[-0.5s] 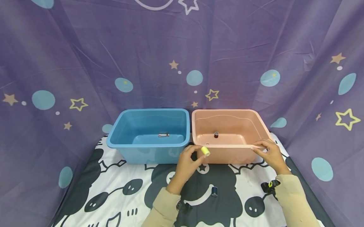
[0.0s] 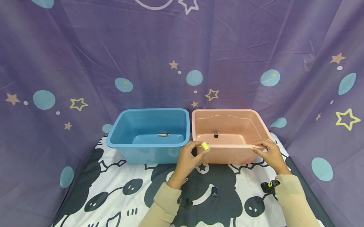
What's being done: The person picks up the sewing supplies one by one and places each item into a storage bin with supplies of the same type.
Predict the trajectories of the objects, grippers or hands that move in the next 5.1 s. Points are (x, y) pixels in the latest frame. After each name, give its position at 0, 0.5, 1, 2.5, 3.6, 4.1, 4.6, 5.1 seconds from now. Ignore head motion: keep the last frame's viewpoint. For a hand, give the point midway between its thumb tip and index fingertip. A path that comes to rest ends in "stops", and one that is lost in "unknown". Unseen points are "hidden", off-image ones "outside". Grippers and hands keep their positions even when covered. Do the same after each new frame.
yellow thread spool: (205, 147) (205, 143) (205, 140) (206, 137) (208, 134) (209, 134) (209, 134) hidden
left hand: (200, 147) (200, 144) (199, 141) (201, 137) (203, 135) stops

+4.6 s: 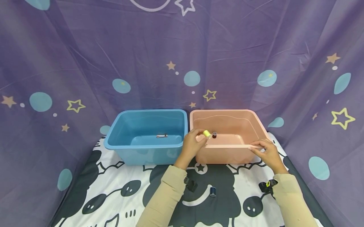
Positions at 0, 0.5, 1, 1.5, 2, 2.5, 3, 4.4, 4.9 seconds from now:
left hand: (202, 134) (202, 134) (202, 137) (203, 140) (206, 145) (208, 151) (207, 158) (203, 169) (203, 171)

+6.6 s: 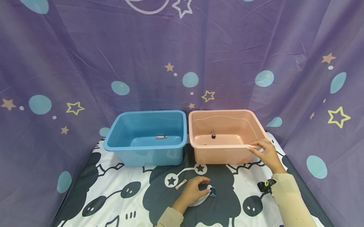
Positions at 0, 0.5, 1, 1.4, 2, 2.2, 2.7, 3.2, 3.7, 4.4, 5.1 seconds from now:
dark blue thread spool: (213, 192) (213, 192) (213, 192) (213, 192) (212, 192) (213, 191) (213, 191) (212, 189) (211, 183) (209, 177) (208, 174)
left hand: (206, 186) (207, 188) (209, 190) (209, 190) (209, 192) (209, 192) (208, 191) (207, 189) (207, 183) (205, 177) (203, 173)

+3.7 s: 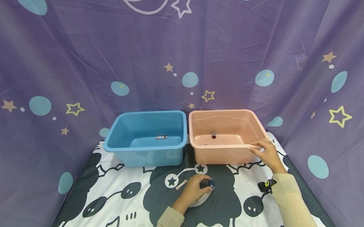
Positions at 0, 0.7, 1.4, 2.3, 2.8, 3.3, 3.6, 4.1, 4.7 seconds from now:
dark blue thread spool: (211, 183) (209, 177) (208, 174) (207, 170) (207, 168) (207, 165) (207, 164) (208, 163) (210, 159)
left hand: (207, 183) (205, 177) (204, 174) (202, 170) (202, 167) (202, 165) (202, 163) (203, 162) (204, 158)

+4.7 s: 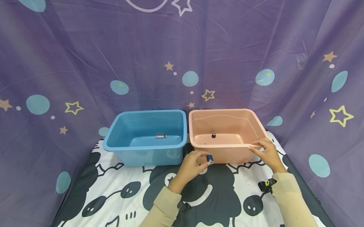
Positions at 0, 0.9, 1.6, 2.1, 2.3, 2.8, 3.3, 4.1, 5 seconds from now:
dark blue thread spool: (210, 159) (209, 153) (209, 149) (208, 146) (208, 145) (205, 142) (206, 139) (207, 138) hidden
left hand: (205, 158) (204, 153) (204, 149) (203, 146) (203, 145) (201, 142) (203, 140) (203, 138) (202, 136)

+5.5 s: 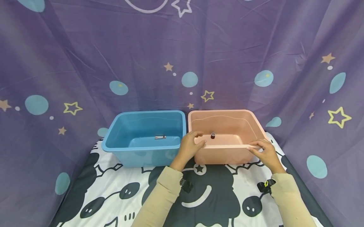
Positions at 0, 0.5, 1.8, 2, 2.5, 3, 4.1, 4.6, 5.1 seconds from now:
left hand: (200, 137) (201, 139) (184, 143) (181, 144) (173, 145) (164, 145) (147, 145) (148, 147) (149, 148)

